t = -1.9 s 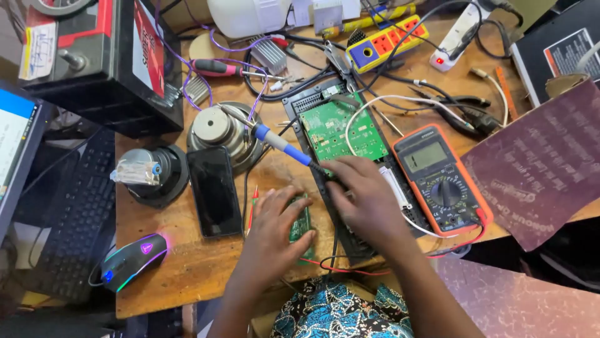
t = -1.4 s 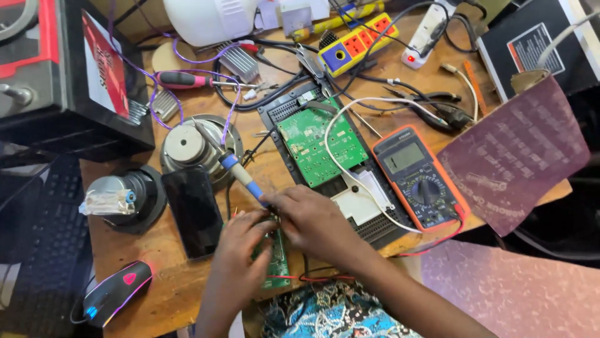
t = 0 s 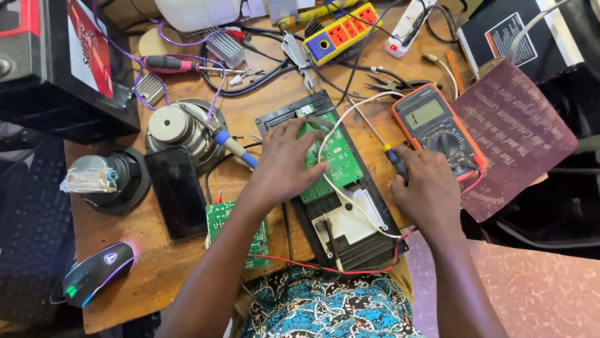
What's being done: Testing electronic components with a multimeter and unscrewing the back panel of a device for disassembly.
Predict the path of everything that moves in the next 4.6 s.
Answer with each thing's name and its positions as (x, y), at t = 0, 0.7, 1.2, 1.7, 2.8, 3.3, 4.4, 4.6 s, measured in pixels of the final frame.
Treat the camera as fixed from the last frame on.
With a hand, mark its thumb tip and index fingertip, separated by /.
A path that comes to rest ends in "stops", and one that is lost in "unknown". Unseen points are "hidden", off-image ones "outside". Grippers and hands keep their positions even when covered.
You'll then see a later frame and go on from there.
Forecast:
blue and yellow screwdriver: (387, 148) (410, 144) (494, 129) (481, 134) hidden (498, 70) (497, 168) (500, 180)
white cable: (330, 134) (330, 134) (553, 98) (566, 107) outside (586, 109) outside outside
orange multimeter: (439, 134) (439, 134) (439, 134) (439, 134) (381, 124) (387, 134) stops
left hand: (328, 169)/(321, 134) (336, 137)/(340, 126) (411, 206)/(417, 181) (465, 199)/(438, 202) (400, 171)/(427, 141) (512, 132)/(529, 140) (499, 106)/(512, 120) (492, 91)/(497, 101)
right hand: (399, 177)/(397, 150) (433, 171)/(419, 145) (509, 151)/(499, 131) (498, 149)/(499, 148) outside (514, 58)/(487, 64) (491, 185)/(495, 179) (500, 191)/(503, 183)

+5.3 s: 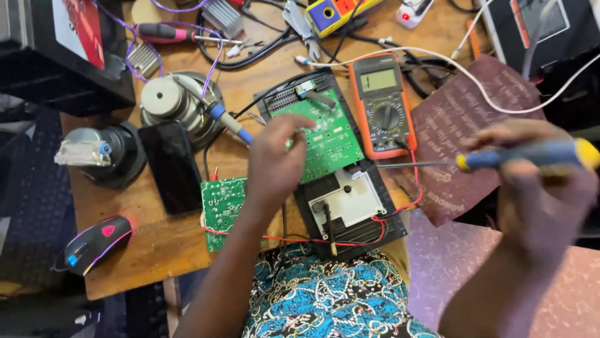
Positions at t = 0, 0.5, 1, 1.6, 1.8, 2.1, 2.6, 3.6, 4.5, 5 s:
blue and yellow screwdriver: (487, 160) (436, 94) (379, 31) (375, 28) (359, 14) (353, 8) (346, 6) (338, 18) (359, 19) (415, 14)
left hand: (302, 135)/(317, 125) (338, 158)/(362, 140) (317, 109)/(331, 103) (317, 116)/(325, 112) (316, 113)/(327, 109) (341, 81)/(346, 76) (340, 77)/(345, 79) (328, 90)/(336, 82) (333, 97)/(337, 89) (333, 95)/(336, 89)
right hand: (511, 158)/(500, 133) (422, 83)/(471, 29) outside outside (336, 12)/outside (323, 3)/outside (333, 39)/(336, 7) (328, 68)/(327, 61) (334, 60)/(334, 50) (366, 63)/(363, 46)

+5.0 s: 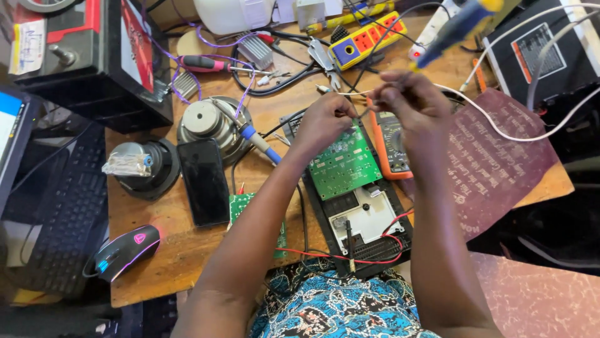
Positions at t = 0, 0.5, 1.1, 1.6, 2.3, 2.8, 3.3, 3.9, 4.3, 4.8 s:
blue and yellow screwdriver: (429, 54) (449, 119) (441, 120) (435, 129) (436, 139) (420, 147) (415, 132) (429, 127) (425, 131) (422, 131)
left hand: (353, 121)/(355, 116) (279, 95)/(285, 97) (343, 173)/(344, 168) (356, 194)/(362, 175) (384, 171)/(384, 170) (390, 171)/(389, 168) (371, 177)/(373, 171) stops
right hand: (387, 92)/(384, 79) (408, 146)/(404, 134) (410, 144)/(405, 135) (396, 152)/(398, 145) (392, 158)/(390, 156) (439, 142)/(441, 131) (433, 117)/(413, 105) (485, 105)/(474, 100) (394, 142)/(402, 137) (400, 148)/(396, 141)

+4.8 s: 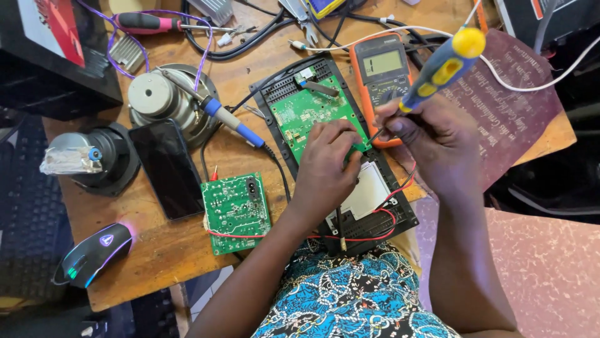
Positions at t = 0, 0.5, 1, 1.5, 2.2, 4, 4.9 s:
blue and yellow screwdriver: (417, 96) (436, 118) (429, 104) (429, 100) (420, 103) (388, 141) (423, 118)
left hand: (356, 152)/(358, 145) (357, 150)/(358, 144) (357, 150)/(358, 144) (358, 151)/(359, 144) (377, 142)/(373, 143) (382, 144)/(372, 149) (369, 151)/(367, 143)
right hand: (390, 119)/(385, 110) (387, 140)/(390, 129) (386, 132)/(390, 123) (379, 129)/(390, 122) (386, 129)/(392, 119) (495, 109)/(507, 112) (435, 68)/(407, 46)

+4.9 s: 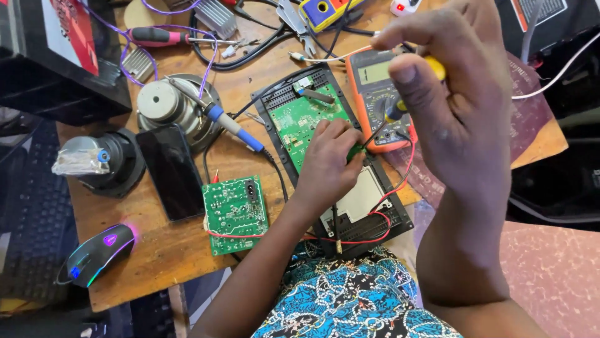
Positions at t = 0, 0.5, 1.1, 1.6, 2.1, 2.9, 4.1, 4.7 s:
blue and yellow screwdriver: (397, 110) (416, 90) (409, 104) (460, 83) (439, 135) (433, 137) stops
left hand: (363, 153)/(361, 145) (362, 151)/(358, 147) (363, 153)/(361, 147) (358, 147)/(360, 153) (345, 152)/(364, 152) (351, 152)/(364, 152) (365, 148)/(371, 148) (361, 154)/(371, 150)
right hand: (401, 62)/(384, 48) (490, 38)/(456, 33) (449, 86)/(433, 63) (534, 35)/(547, 4) (455, 86)/(451, 77) (444, 86)/(438, 79) (440, 87)/(436, 80) (439, 85)/(433, 78)

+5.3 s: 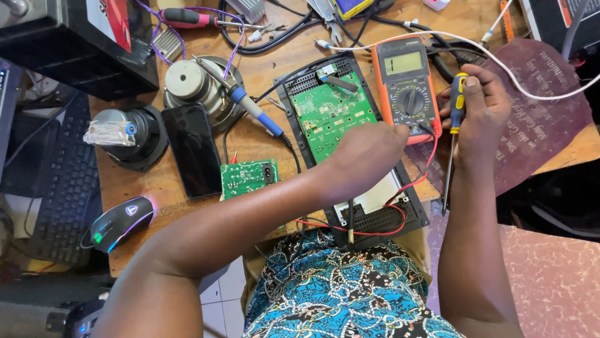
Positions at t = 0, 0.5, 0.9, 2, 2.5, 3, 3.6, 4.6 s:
blue and yellow screwdriver: (455, 130) (455, 130) (454, 130) (454, 130) (455, 130) (454, 131) (455, 133) (388, 130)
left hand: (380, 147)/(388, 149) (383, 143)/(391, 149) (376, 144)/(387, 148) (379, 143)/(384, 150) (379, 144)/(383, 150) (378, 142)/(383, 146) (266, 59)/(271, 62) (305, 151)/(301, 130)
right hand: (469, 77)/(464, 70) (469, 78)/(463, 71) (469, 77)/(462, 70) (468, 79)/(463, 71) (468, 78)/(463, 71) (468, 78)/(463, 71) (469, 82)/(464, 73) (371, 135)/(367, 108)

